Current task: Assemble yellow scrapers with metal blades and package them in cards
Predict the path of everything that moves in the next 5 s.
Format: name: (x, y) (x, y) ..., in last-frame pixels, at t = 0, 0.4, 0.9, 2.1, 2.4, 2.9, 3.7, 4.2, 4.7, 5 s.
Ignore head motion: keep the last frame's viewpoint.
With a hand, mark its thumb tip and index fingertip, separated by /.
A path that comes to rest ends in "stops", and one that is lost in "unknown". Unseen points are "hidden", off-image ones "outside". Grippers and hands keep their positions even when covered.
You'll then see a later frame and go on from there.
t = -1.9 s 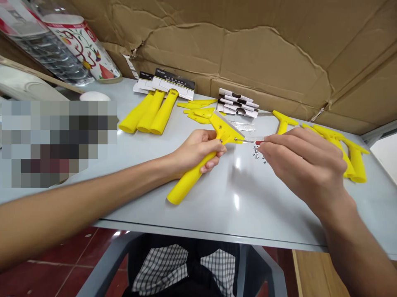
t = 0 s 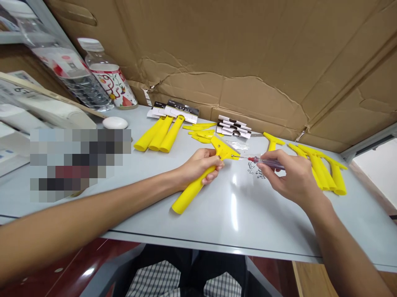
yellow scraper with metal blade: (208, 171) (208, 172) (207, 171) (207, 172) (208, 172) (208, 171) (208, 173) (209, 175) (211, 178) (211, 179)
left hand: (226, 165)/(218, 166) (226, 166)/(217, 166) (225, 166)/(218, 167) (225, 166)/(217, 166) (225, 167)/(217, 166) (225, 166)/(217, 166) (225, 166)/(218, 166) (227, 168)/(219, 167) (228, 171)/(222, 172) (227, 172)/(223, 174)

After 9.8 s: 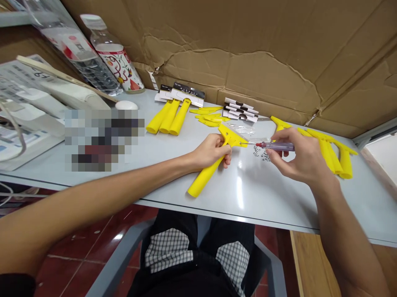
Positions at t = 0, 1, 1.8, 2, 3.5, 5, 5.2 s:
yellow scraper with metal blade: (219, 160) (219, 160) (220, 158) (220, 155) stops
clear-handled screwdriver with red collar: (270, 145) (269, 145) (276, 147) (280, 151) (288, 156) hidden hidden
left hand: (232, 153)/(228, 157) (231, 154)/(229, 159) (232, 150)/(231, 152) (233, 147)/(230, 149) (233, 148)/(230, 152) (234, 136)/(232, 134) (236, 139)/(231, 137)
right hand: (268, 150)/(271, 145) (266, 149)/(269, 146) (271, 148)/(266, 147) (276, 148)/(273, 150) (279, 149)/(283, 149) (268, 141)/(266, 147) (272, 146)/(263, 144)

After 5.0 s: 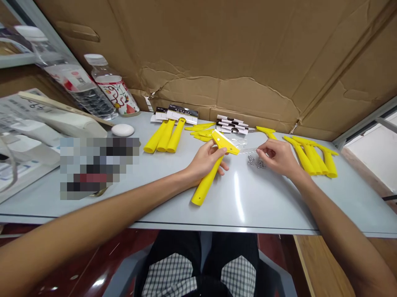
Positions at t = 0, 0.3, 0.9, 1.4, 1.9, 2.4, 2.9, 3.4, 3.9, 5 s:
tiny metal nut: hidden hidden hidden hidden hidden (249, 148) (233, 140) (229, 146) (230, 147) (231, 149)
left hand: (229, 148)/(226, 147) (231, 151)/(226, 149) (238, 154)/(229, 152) (235, 156)/(230, 153) (236, 156)/(230, 153) (236, 156)/(229, 153) (225, 145)/(219, 143) (228, 148)/(222, 144) stops
right hand: (260, 150)/(259, 155) (264, 154)/(256, 153) (263, 157)/(258, 159) (263, 157)/(255, 158) (262, 157)/(259, 160) (251, 149)/(250, 151) (232, 138)/(233, 137) (229, 146)/(231, 146) (228, 146)/(231, 147) (229, 147)/(241, 143)

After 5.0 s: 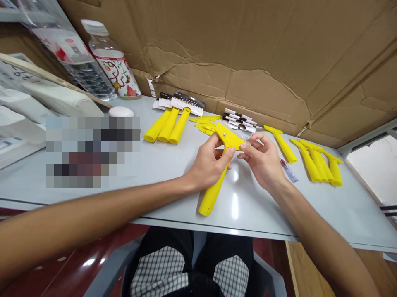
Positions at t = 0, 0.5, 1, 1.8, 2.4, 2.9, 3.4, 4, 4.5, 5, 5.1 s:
left hand: (239, 148)/(232, 143) (242, 150)/(236, 145) (239, 151)/(234, 146) (234, 150)/(231, 145) (238, 150)/(231, 142) (236, 150)/(231, 143) (238, 156)/(233, 150) (238, 158)/(234, 153) (240, 156)/(234, 152) (238, 153)/(232, 152) (237, 151)/(232, 150)
right hand: (239, 145)/(251, 141) (240, 151)/(241, 146) (239, 151)/(238, 150) (237, 150)/(236, 151) (239, 149)/(243, 142) (235, 148)/(238, 142) (240, 153)/(236, 158) (244, 152)/(239, 157) (238, 153)/(244, 153) (236, 154)/(242, 155) (237, 150)/(242, 154)

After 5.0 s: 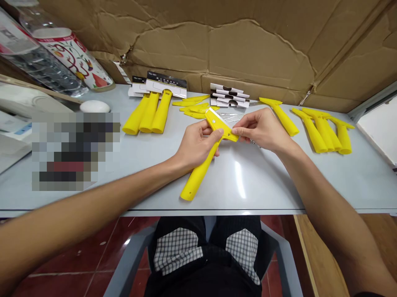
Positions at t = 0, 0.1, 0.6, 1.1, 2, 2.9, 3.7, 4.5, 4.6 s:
yellow scraper with metal blade: (210, 153) (211, 152) (210, 151) (210, 150) (209, 141) (216, 144) (213, 140) (215, 145) (214, 144)
tiny metal nut: (232, 130) (232, 129) (227, 127) (226, 126) (224, 120) hidden hidden hidden hidden
left hand: (228, 132)/(222, 132) (227, 130)/(223, 130) (224, 126)/(221, 128) (223, 126)/(220, 126) (221, 114)/(216, 119) (232, 141)/(224, 121) (226, 142)/(234, 130) (230, 133)/(226, 124) (231, 133)/(227, 124)
right hand: (226, 133)/(234, 134) (227, 129)/(235, 132) (226, 131)/(225, 129) (230, 129)/(226, 124) (267, 108)/(262, 109) (247, 130)/(245, 135) (239, 117)/(246, 133) (253, 134)/(251, 136) (250, 128)/(250, 131)

